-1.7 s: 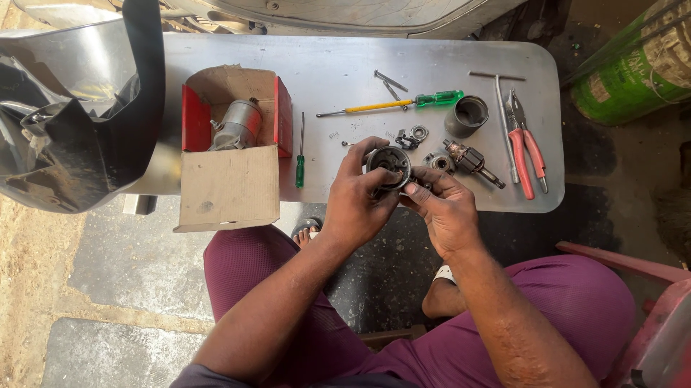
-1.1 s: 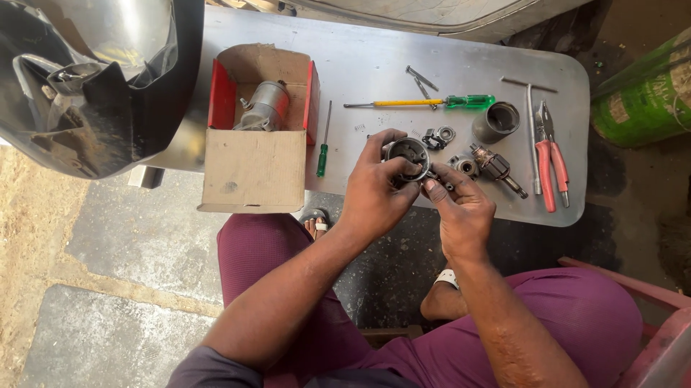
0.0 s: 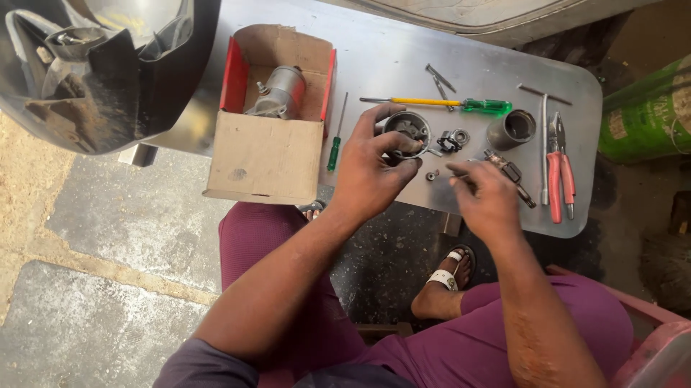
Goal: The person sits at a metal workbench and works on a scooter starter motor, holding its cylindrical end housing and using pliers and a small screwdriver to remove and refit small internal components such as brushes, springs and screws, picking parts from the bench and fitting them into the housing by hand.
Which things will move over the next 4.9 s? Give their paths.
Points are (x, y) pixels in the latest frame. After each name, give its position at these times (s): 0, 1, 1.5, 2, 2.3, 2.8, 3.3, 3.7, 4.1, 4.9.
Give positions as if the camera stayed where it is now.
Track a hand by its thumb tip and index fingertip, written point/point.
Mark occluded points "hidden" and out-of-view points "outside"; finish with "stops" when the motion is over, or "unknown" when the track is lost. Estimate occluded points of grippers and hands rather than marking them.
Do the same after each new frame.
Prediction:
round metal motor end housing: (406, 135) (430, 153) (428, 152) (438, 159) (446, 171) (448, 183) (455, 179) (448, 179) (447, 177) (461, 184)
short silver terminal bolt: (434, 152) (453, 171) (450, 171) (443, 187) hidden hidden hidden hidden (491, 173) (517, 175)
left hand: (415, 164)/(414, 148) (438, 184)/(436, 160) (435, 185)/(436, 156) (438, 186)/(446, 138) (435, 196)/(463, 146) (426, 201)/(475, 142) (438, 197)/(477, 136) (437, 200)/(473, 137) (436, 203)/(464, 131) (433, 198)/(476, 159)
right hand: (454, 178)/(453, 163) (458, 181)/(467, 169) (452, 180)/(461, 170) (449, 185)/(456, 177) (466, 191)/(477, 179) (448, 189)/(455, 171) (449, 185)/(462, 179) (448, 183)/(464, 178) (488, 182)/(505, 173) (526, 191)/(533, 172)

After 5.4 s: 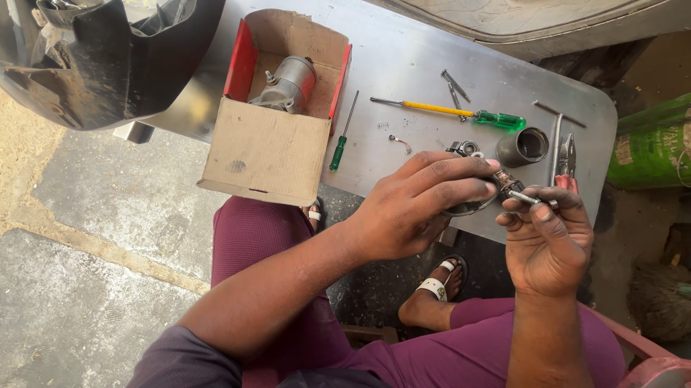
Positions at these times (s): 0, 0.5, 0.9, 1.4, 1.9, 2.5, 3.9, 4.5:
round metal motor end housing: (469, 194) (465, 192) (456, 207) (452, 206) (453, 193) (387, 87) (368, 152) (403, 170)
small green-handled screwdriver: (343, 137) (343, 137) (343, 137) (343, 137) (343, 137) hidden (504, 207) (435, 235)
short silver terminal bolt: (525, 197) hidden hidden hidden hidden hidden (457, 165) (457, 165)
left hand: (442, 209)/(485, 180) (441, 208)/(475, 176) (442, 221)/(479, 181) (442, 226)/(475, 184) (435, 222)/(479, 159) (388, 110)/(368, 46) (328, 91)/(385, 140) (385, 110)/(421, 155)
right hand: (544, 209)/(544, 198) (486, 226)/(488, 209) (453, 223)/(453, 212) (449, 223)/(445, 213) (477, 208)/(473, 201) (455, 191)/(447, 178) (488, 207)/(489, 178) (423, 241)/(424, 219)

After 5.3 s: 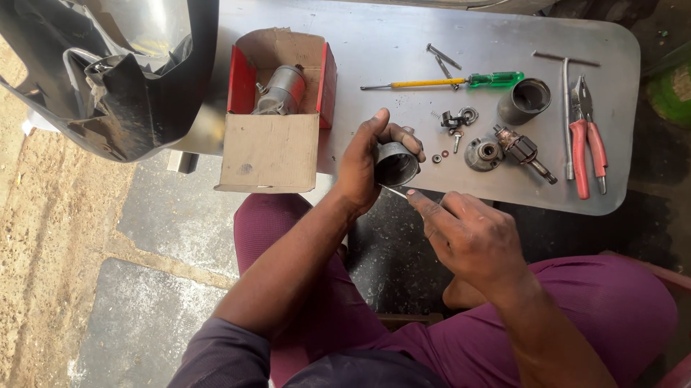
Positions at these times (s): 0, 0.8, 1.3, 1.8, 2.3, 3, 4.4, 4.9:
round metal motor end housing: (395, 165) (394, 161) (403, 167) (401, 162) (396, 155) (389, 147) (403, 162) (400, 160)
small green-handled screwdriver: (412, 200) (434, 204) (434, 204) (435, 194) (436, 193) (427, 181) (409, 188) (412, 185)
left hand: (371, 109)/(409, 143) (361, 107)/(410, 141) (377, 119)/(416, 156) (378, 113)/(416, 148) (371, 106)/(409, 137) (344, 100)/(392, 119) (375, 110)/(422, 151) (364, 112)/(416, 145)
right hand: (426, 216)/(413, 193) (428, 217)/(421, 196) (425, 222)/(415, 198) (428, 222)/(415, 199) (429, 216)/(415, 192) (423, 201)/(418, 177) (420, 223)/(406, 195) (412, 220)/(405, 193)

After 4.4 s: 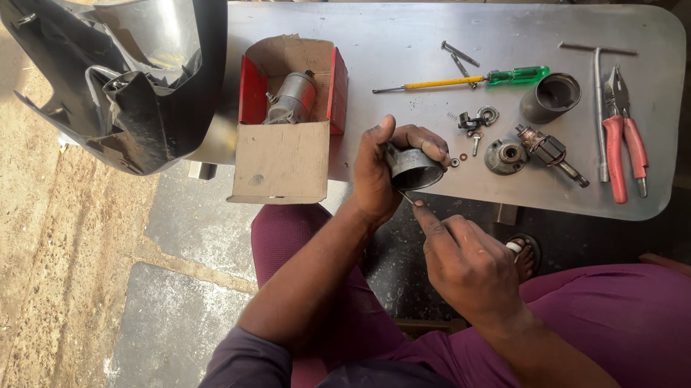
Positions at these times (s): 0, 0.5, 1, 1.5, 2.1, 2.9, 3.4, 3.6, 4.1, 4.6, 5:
round metal motor end housing: (413, 170) (410, 168) (409, 169) (412, 169) (411, 170) (429, 177) (415, 169) (408, 166) (406, 167) (427, 185) (431, 189)
small green-handled screwdriver: (415, 206) (413, 204) (422, 219) (413, 208) (410, 201) (451, 209) (510, 208) (520, 205) (507, 201) (492, 241) (503, 266)
small black insulator block: hidden hidden hidden hidden hidden hidden (472, 200) (480, 199) (466, 192) (444, 207) (460, 227)
left hand: (383, 117)/(434, 157) (371, 120)/(428, 152) (366, 121)/(424, 151) (381, 127)/(431, 158) (368, 128)/(424, 153) (388, 140)/(434, 157) (377, 136)/(421, 151) (369, 133)/(413, 146) (368, 131)/(414, 145) (396, 152)/(438, 173) (403, 164)/(445, 184)
right hand: (433, 233)/(418, 205) (424, 230)/(416, 203) (424, 225)/(417, 203) (424, 230)/(419, 204) (419, 224)/(412, 194) (436, 201)/(446, 183) (481, 207)/(485, 201) (494, 204)/(502, 200) (484, 199)/(481, 182) (452, 215)/(469, 209) (467, 243)/(489, 244)

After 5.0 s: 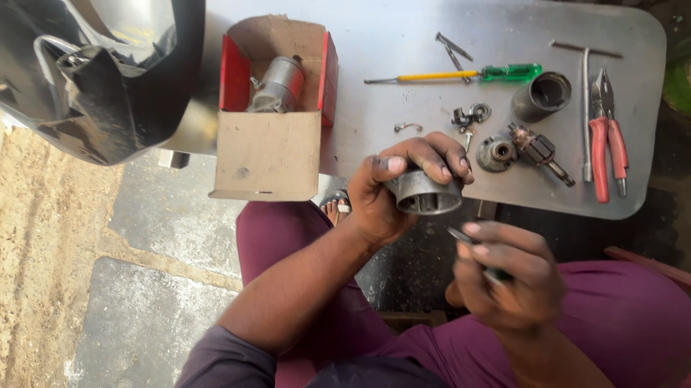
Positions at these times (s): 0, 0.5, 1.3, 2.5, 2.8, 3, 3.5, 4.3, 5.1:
round metal motor end housing: (428, 193) (429, 196) (343, 136) (385, 163) (404, 167) (408, 180) (426, 194) (420, 200) (416, 197)
small green-handled screwdriver: (499, 274) (593, 293) (493, 174) (400, 211) (410, 225) (419, 227) (442, 234) (431, 234) (427, 236)
small black insulator block: (460, 235) (533, 246) hidden hidden hidden hidden (363, 165) (363, 165) hidden
left hand: (398, 166)/(442, 188) (390, 183)/(430, 191) (315, 131)/(348, 108) (350, 151)/(388, 142) (369, 152)/(402, 134) (379, 160)/(411, 145) (390, 170)/(422, 158) (386, 185)/(420, 179) (375, 183)/(411, 175)
right hand: (461, 249)/(485, 252) (527, 264)/(540, 246) (477, 162)/(484, 159) (408, 247)/(402, 214) (427, 258)/(422, 226) (435, 256)/(438, 250) (445, 276)/(444, 258) (442, 282)/(440, 249) (430, 273)/(434, 244)

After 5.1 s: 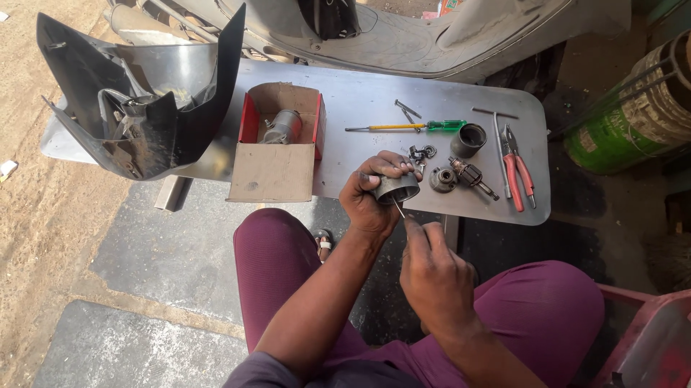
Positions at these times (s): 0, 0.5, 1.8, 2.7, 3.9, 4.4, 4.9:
round metal motor end housing: (396, 189) (389, 183) (411, 174) (403, 163) (415, 161) (422, 151) (410, 173)
small green-handled screwdriver: (405, 218) (401, 219) (475, 250) (418, 215) (425, 203) (423, 212) (421, 221)
left hand: (368, 180)/(392, 172) (364, 178)/(392, 171) (373, 173)/(404, 158) (378, 166)/(393, 133) (393, 165)/(410, 139) (407, 156)/(412, 136) (397, 173)/(412, 157)
right hand: (408, 245)/(410, 223) (412, 245)/(409, 223) (468, 242)/(467, 217) (422, 247)/(425, 219) (429, 238)/(422, 213) unknown

